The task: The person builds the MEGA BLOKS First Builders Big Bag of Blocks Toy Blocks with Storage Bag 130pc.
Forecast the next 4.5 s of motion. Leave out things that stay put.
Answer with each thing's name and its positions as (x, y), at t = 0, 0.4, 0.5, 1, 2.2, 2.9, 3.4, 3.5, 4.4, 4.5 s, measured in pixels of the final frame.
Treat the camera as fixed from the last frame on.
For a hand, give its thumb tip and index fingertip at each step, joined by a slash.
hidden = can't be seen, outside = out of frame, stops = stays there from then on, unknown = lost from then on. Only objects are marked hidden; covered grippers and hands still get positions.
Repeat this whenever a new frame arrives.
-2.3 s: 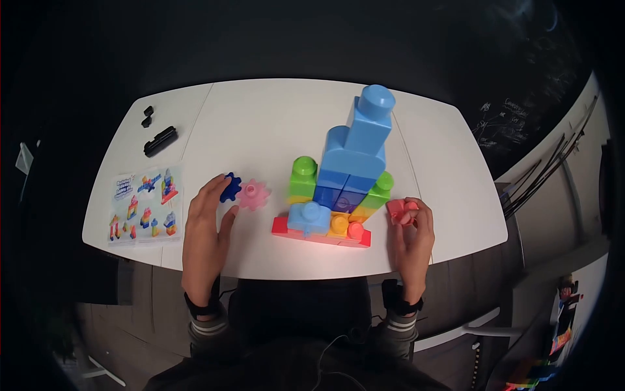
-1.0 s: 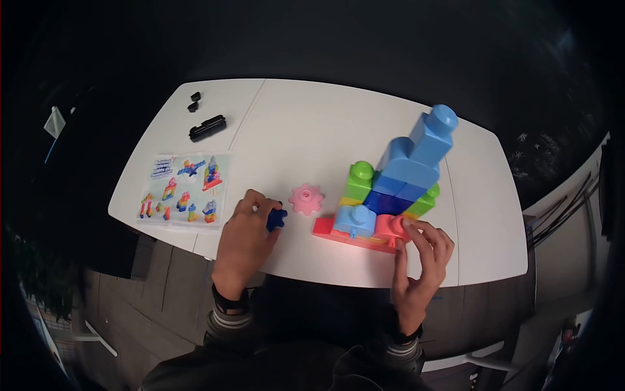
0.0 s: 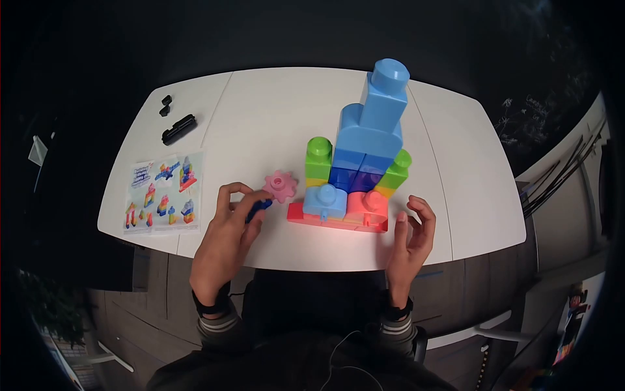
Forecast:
multicolored block tower: (361, 158) (361, 158) (361, 158) (358, 163) (345, 185) (352, 192) (351, 184) (352, 182) (360, 168) (362, 168)
red block with axle peg: (368, 204) (368, 204) (368, 204) (363, 209) (355, 235) (361, 237) (357, 233) (355, 232) (359, 221) (360, 220)
dark blue gear: (258, 208) (293, 232) (311, 236) (315, 227) (305, 256) (312, 261) (310, 259) (305, 255) (318, 244) (308, 243)
left hand: (260, 219)/(260, 199) (304, 240)/(298, 208) (319, 245)/(309, 207) (313, 237)/(308, 210) (311, 264)/(298, 180) (319, 268)/(300, 183) (320, 262)/(292, 172) (310, 262)/(288, 186) (303, 253)/(312, 230) (297, 256)/(307, 229)
right hand: (401, 213)/(411, 198) (397, 217)/(401, 204) (395, 217)/(400, 203) (376, 218)/(380, 177) (340, 251)/(357, 207) (343, 252)/(361, 207) (342, 249)/(359, 205) (341, 248)/(359, 204) (345, 234)/(369, 194) (344, 234)/(369, 193)

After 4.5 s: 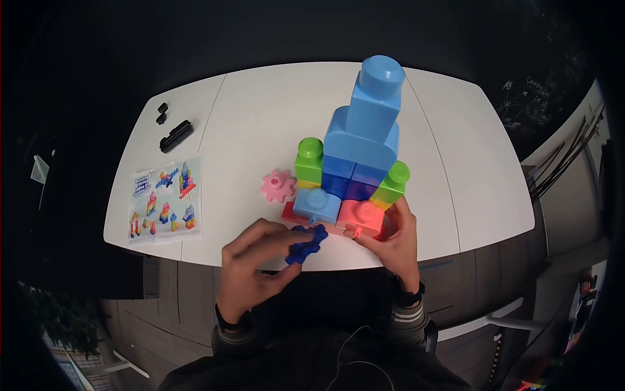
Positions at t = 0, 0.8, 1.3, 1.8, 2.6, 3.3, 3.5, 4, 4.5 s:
multicolored block tower: (355, 163) (341, 181) (343, 180) (338, 181) (342, 178) (342, 162) (343, 157) stops
red block with axle peg: (361, 216) (316, 232) (317, 232) (315, 237) (315, 236) (319, 217) stops
dark blue gear: (306, 243) (278, 194) (280, 192) (275, 198) (280, 198) (290, 181) stops
pink gear: (277, 186) (277, 186) (277, 186) (277, 186) (277, 186) (277, 186) (276, 189) (284, 213) (286, 221)
left hand: (297, 256)/(304, 230) (285, 206)/(271, 183) (279, 215)/(272, 184) (272, 221)/(268, 199) (275, 209)/(273, 188) (263, 204)/(265, 165) (269, 211)/(272, 179) (278, 219)/(277, 193) (274, 230)/(276, 209)
right hand: (345, 231)/(368, 188) (329, 258)/(344, 211) (331, 258)/(345, 211) (330, 260)/(341, 214) (332, 258)/(340, 194) (337, 244)/(348, 188) (338, 239)/(348, 186) stops

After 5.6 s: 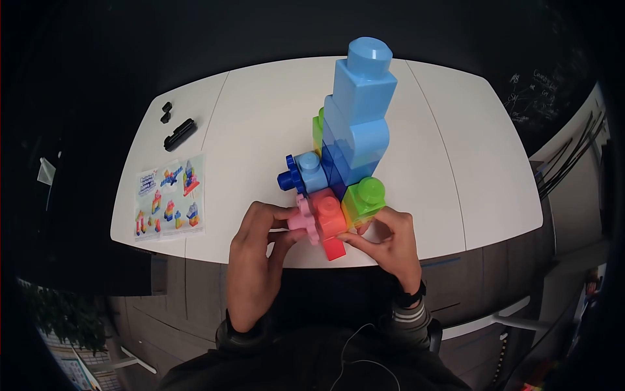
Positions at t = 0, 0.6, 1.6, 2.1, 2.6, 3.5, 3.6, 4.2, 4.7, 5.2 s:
multicolored block tower: (350, 150) (338, 151) (361, 145) (354, 131) (351, 129) (328, 153) (327, 158) (324, 159) stops
red block with axle peg: (327, 211) (320, 211) (350, 201) (356, 185) (351, 184) (346, 200) (346, 205) stops
dark blue gear: (291, 177) (286, 176) (302, 178) (305, 173) (302, 173) (300, 225) (300, 230) (300, 231) (299, 232) (300, 236)
pink gear: (304, 220) (299, 219) (319, 214) (337, 201) (336, 201) (345, 223) (345, 228) stops
left hand: (294, 230)/(291, 211) (290, 228)/(288, 209) (314, 238)/(301, 212) (325, 256)/(312, 216) (345, 273)/(333, 215) (288, 231)/(275, 205) (288, 232)/(275, 207) (284, 234)/(275, 210) (286, 235)/(273, 198) (285, 238)/(277, 195)
right hand: (339, 235)/(348, 209) (335, 235)/(347, 208) (351, 219)/(360, 193) (364, 210)/(375, 175) (344, 221)/(373, 171) (349, 230)/(361, 182) (349, 231)/(361, 184) (361, 228)/(363, 186) (350, 232)/(359, 185) (353, 231)/(359, 185)

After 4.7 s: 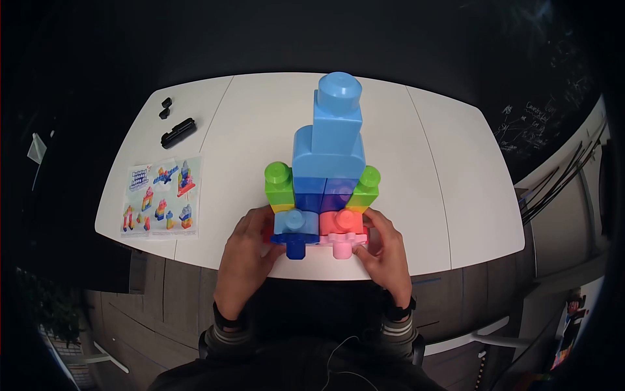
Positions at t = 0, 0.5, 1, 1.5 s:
multicolored block tower: (325, 175) (326, 179) (349, 168) (342, 166)
red block with axle peg: (342, 222) (341, 224) (354, 212) (354, 208)
dark blue gear: (296, 243) (296, 248) (314, 236) (313, 231)
pink gear: (343, 243) (343, 246) (357, 233) (357, 227)
left hand: (282, 245)/(273, 208) (280, 248)/(277, 206) (284, 243)/(276, 205) (191, 208)/(200, 194)
right hand: (344, 246)/(356, 203) (347, 246)/(356, 203) (359, 239)/(365, 202) (358, 238)/(367, 199)

